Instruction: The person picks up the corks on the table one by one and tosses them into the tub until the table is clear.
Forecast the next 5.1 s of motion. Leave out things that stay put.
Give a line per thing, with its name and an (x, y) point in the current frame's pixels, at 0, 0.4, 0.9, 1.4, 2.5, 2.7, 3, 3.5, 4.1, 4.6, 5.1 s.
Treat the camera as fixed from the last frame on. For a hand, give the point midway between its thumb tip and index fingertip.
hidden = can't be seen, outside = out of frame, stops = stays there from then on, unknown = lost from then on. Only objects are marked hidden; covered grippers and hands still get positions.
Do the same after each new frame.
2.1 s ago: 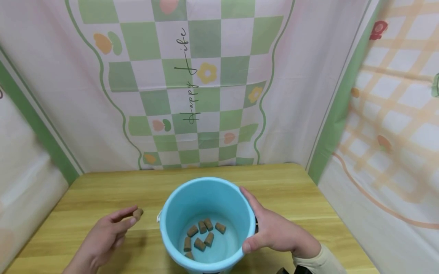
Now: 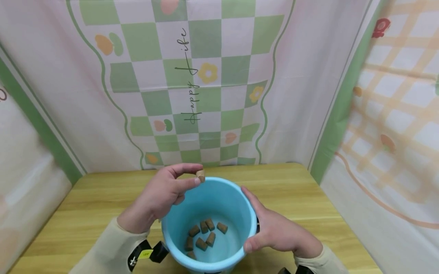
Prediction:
small brown cork: (200, 176) (204, 174) (202, 260) stops
left hand: (212, 174) (215, 172) (218, 169) (213, 169) (153, 181) (141, 186) (130, 197) (121, 209) (124, 216) (131, 218) (144, 211)

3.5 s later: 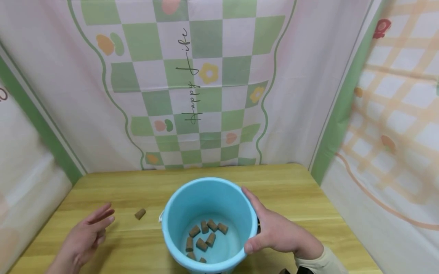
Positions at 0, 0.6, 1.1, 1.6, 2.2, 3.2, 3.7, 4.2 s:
small brown cork: (140, 214) (140, 214) (140, 214) (140, 214) (141, 213) (141, 211) (142, 200) (151, 188)
left hand: (122, 209) (124, 216) (131, 218) (145, 211) (150, 213) (146, 210) (148, 198) (157, 185)

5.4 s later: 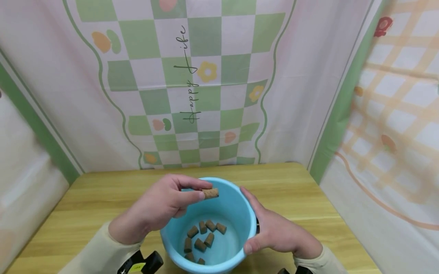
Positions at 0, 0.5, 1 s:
small brown cork: (211, 193) (225, 248) (225, 248)

